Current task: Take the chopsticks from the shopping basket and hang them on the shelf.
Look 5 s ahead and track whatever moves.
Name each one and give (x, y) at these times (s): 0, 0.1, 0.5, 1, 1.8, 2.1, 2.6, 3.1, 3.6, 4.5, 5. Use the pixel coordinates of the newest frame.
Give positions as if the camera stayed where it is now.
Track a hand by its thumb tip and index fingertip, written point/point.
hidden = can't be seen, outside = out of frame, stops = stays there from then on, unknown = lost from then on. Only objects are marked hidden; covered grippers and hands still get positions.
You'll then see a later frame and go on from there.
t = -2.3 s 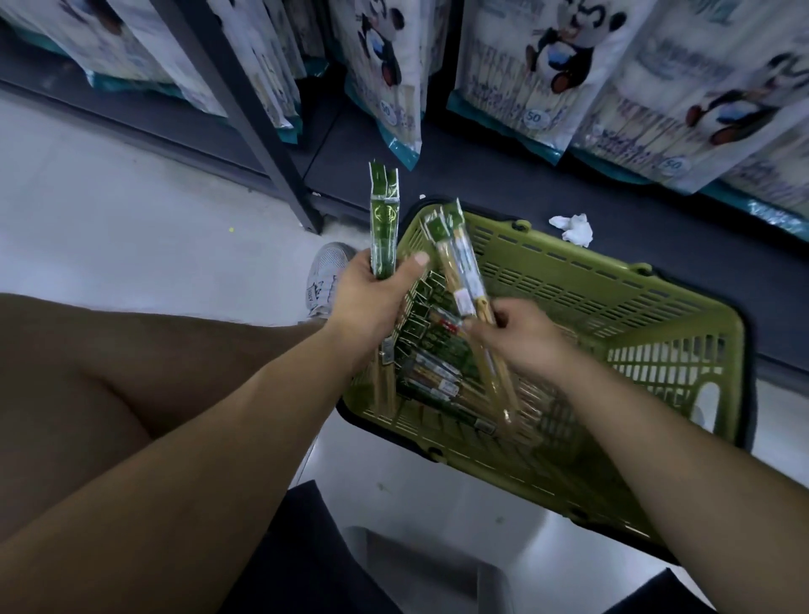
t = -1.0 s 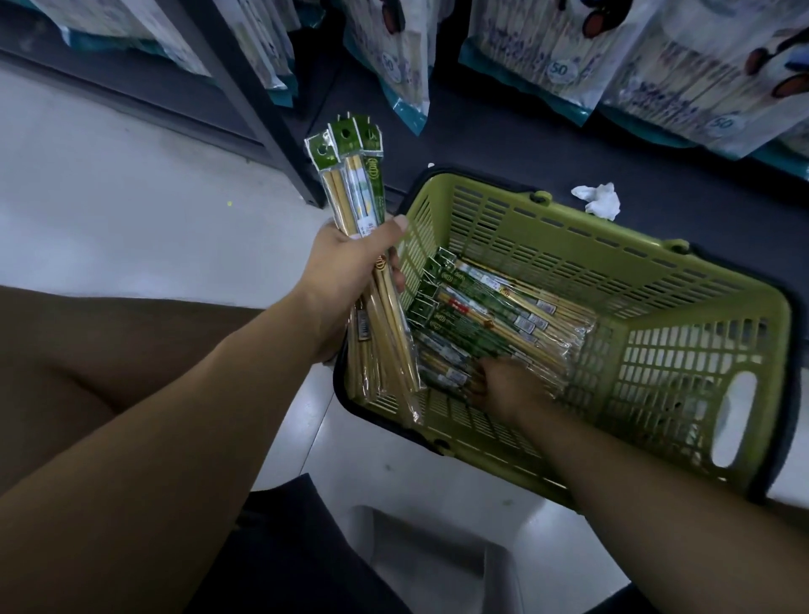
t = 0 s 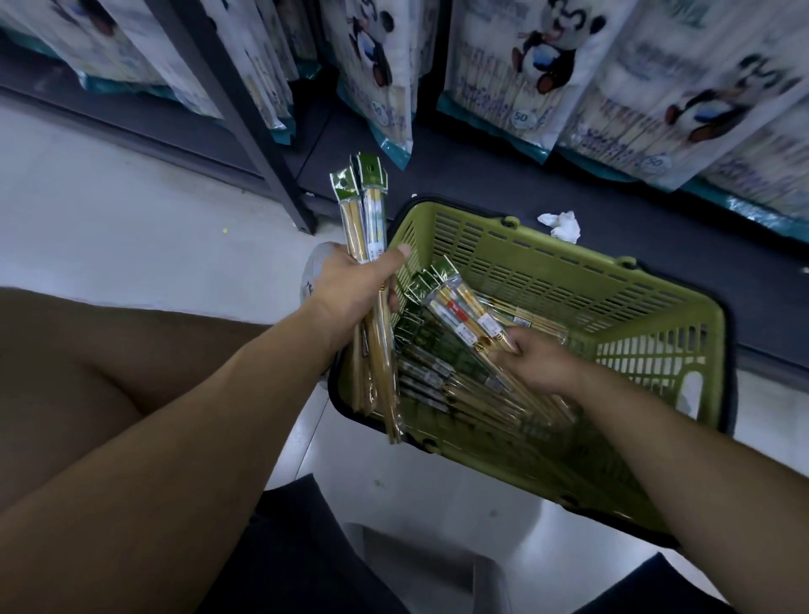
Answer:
bundle of green-topped chopstick packs: (373, 291) (380, 301) (450, 267) (513, 113) hidden hidden hidden hidden hidden hidden hidden
bunch of red and yellow chopstick packs: (490, 342) (494, 323) hidden hidden hidden hidden hidden hidden hidden hidden hidden
left hand: (409, 245)/(387, 268) (415, 246)/(394, 267) (481, 196)/(467, 199) outside unknown
right hand: (487, 349)/(489, 352) (488, 334)/(489, 340) (461, 268)/(475, 281) (672, 2)/(647, 104) unknown

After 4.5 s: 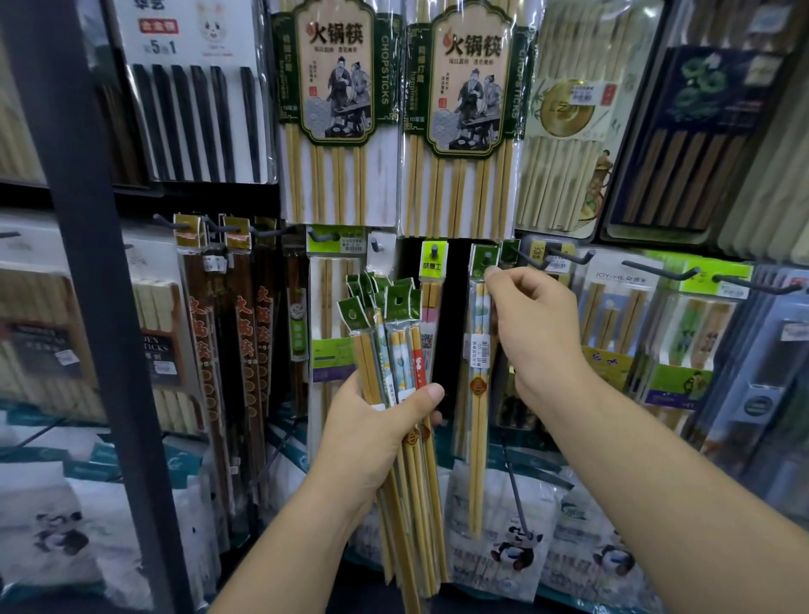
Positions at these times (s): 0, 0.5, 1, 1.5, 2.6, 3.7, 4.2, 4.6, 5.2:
blue-patterned chopstick pack: (479, 386) (469, 366) (469, 366) hidden hidden hidden hidden hidden hidden
red-patterned chopstick pack: (425, 428) (433, 430) (438, 437) (459, 438) (468, 377) (480, 365) (478, 368) (457, 368) hidden
green-backed chopstick pack: hidden hidden hidden hidden hidden hidden (425, 428) (432, 431) (468, 389)
left hand: (440, 387)/(412, 374) (447, 389)/(426, 367) (456, 394)/(435, 372) (438, 385)/(418, 374) (431, 389)/(409, 379) (432, 392)/(411, 383) (431, 395)/(413, 390) (441, 399)/(421, 384) (431, 397)/(416, 396)
right hand: (493, 264)/(483, 298) (436, 318)/(436, 329) (428, 331)/(429, 339) (459, 311)/(458, 318) (482, 277)/(473, 289) (502, 252)/(505, 292) (500, 256)/(486, 296) (450, 300)/(445, 320) (497, 261)/(488, 285)

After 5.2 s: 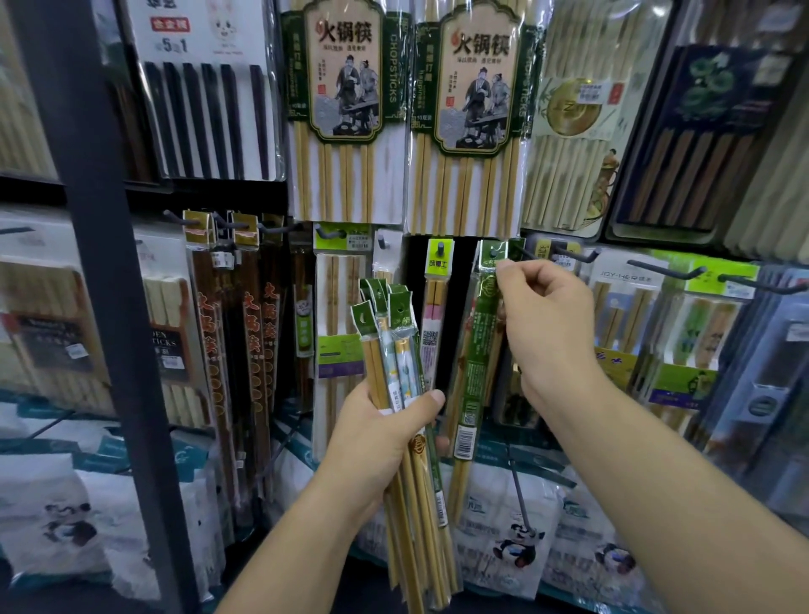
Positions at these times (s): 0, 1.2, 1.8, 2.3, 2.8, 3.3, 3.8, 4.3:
green-backed chopstick pack: hidden (459, 410) (474, 379) (475, 369) (471, 365) hidden hidden hidden
green-backed chopstick pack: hidden hidden (429, 446) (435, 446) (442, 442) (475, 384) (469, 366) (473, 363)
blue-patterned chopstick pack: hidden hidden hidden hidden hidden (414, 439) (421, 444) (434, 447)
left hand: (436, 394)/(421, 392) (436, 386)/(424, 388) (439, 398)/(425, 388) (446, 398)/(426, 386) (444, 392)/(433, 374) (428, 377)/(426, 399) (441, 387)/(426, 386) (444, 374)/(446, 384)
right hand: (503, 259)/(494, 282) (482, 277)/(469, 306) (502, 254)/(497, 293) (501, 267)/(502, 303) (450, 311)/(441, 329) (506, 258)/(497, 289) (503, 266)/(502, 301) (435, 321)/(428, 333)

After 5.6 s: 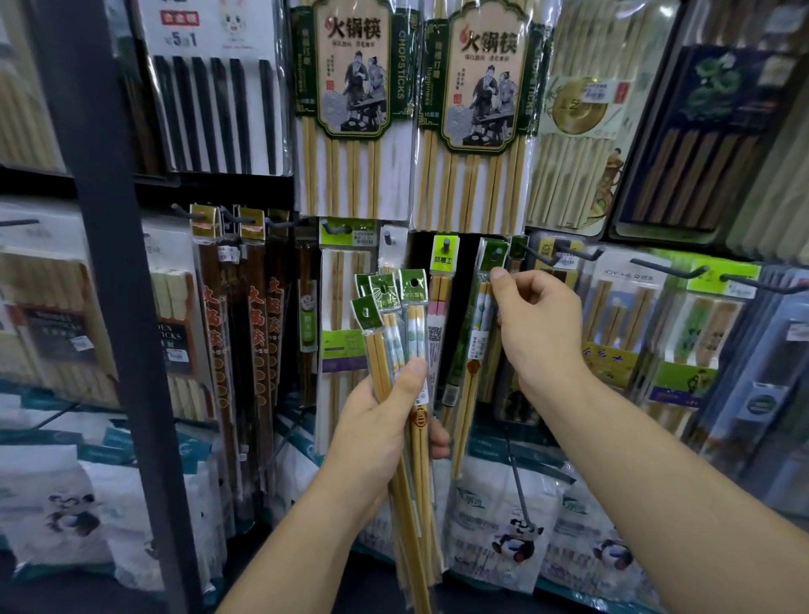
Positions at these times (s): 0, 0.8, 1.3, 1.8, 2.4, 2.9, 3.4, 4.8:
blue-patterned chopstick pack: (420, 420) (474, 382) (477, 376) (476, 372) (473, 356) (477, 363) hidden hidden
green-backed chopstick pack: hidden hidden hidden hidden (418, 406) (449, 385) (477, 378) hidden
left hand: (421, 360)/(421, 378) (414, 363)/(422, 397) (423, 359)/(427, 392) (425, 364)/(419, 388) (419, 364)/(419, 370) (428, 363)/(433, 371) (427, 371)/(421, 393) (420, 365)/(428, 380)
right hand: (500, 265)/(495, 297) (503, 271)/(495, 280) (507, 260)/(498, 285) (508, 255)/(498, 282) (507, 271)/(506, 293) (492, 275)/(481, 292) (514, 262)/(504, 290) (478, 288)/(464, 311)

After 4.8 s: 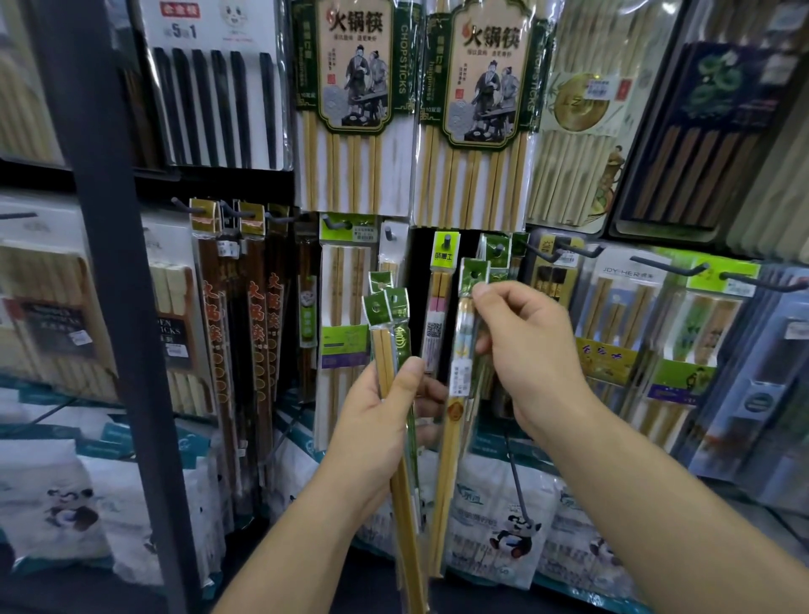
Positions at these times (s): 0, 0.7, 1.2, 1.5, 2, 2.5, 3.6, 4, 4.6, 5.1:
bundle of green-topped chopstick packs: (397, 433) (397, 434) (397, 434) (396, 434) (406, 439) (393, 437) (407, 447) hidden hidden hidden
blue-patterned chopstick pack: (456, 408) (484, 377) (491, 364) (478, 345) (477, 350) hidden hidden hidden hidden hidden
green-backed chopstick pack: hidden hidden hidden hidden (420, 439) (460, 393) (476, 359) hidden hidden hidden
blue-patterned chopstick pack: hidden hidden hidden hidden hidden (393, 425) (418, 428) (472, 379) (478, 370) (476, 353)
plain bamboo chopstick pack: hidden hidden hidden hidden hidden hidden hidden (401, 460) (403, 458) (435, 432)
left hand: (420, 361)/(428, 376) (422, 358)/(420, 388) (425, 364)/(417, 392) (425, 361)/(420, 390) (440, 374)/(444, 380) (413, 364)/(427, 394) (434, 376)/(442, 381) (421, 375)/(446, 394) (424, 363)/(454, 384) (439, 373)/(458, 372)
right hand: (479, 284)/(464, 307) (512, 251)/(508, 295) (505, 255)/(502, 294) (504, 257)/(503, 291) (431, 317)/(430, 336) (500, 263)/(491, 279) (461, 307)/(453, 327) (505, 267)/(491, 289) (508, 256)/(504, 292) (468, 309)/(460, 324)

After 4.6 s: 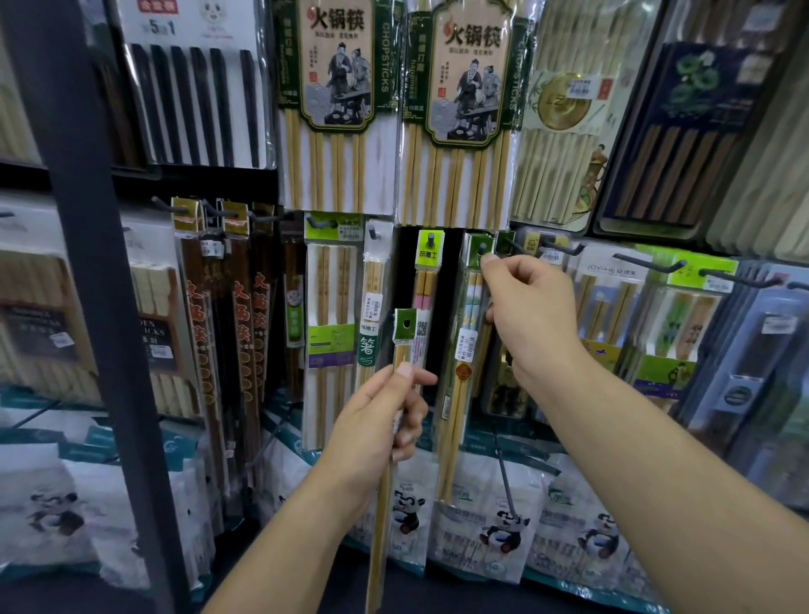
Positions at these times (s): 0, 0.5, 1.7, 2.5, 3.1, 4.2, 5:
blue-patterned chopstick pack: (464, 367) (461, 351) hidden hidden hidden hidden hidden
plain bamboo chopstick pack: (388, 456) (419, 430) (469, 374) (462, 352) (459, 332) hidden hidden
left hand: (409, 362)/(439, 382) (424, 371)/(442, 369) (473, 382)/(467, 348) (479, 273)/(456, 265) (471, 266)/(445, 274) outside outside
right hand: (492, 254)/(488, 290) (451, 307)/(444, 322) (493, 255)/(483, 280) (476, 319)/(476, 289) (465, 304)/(468, 284) outside outside

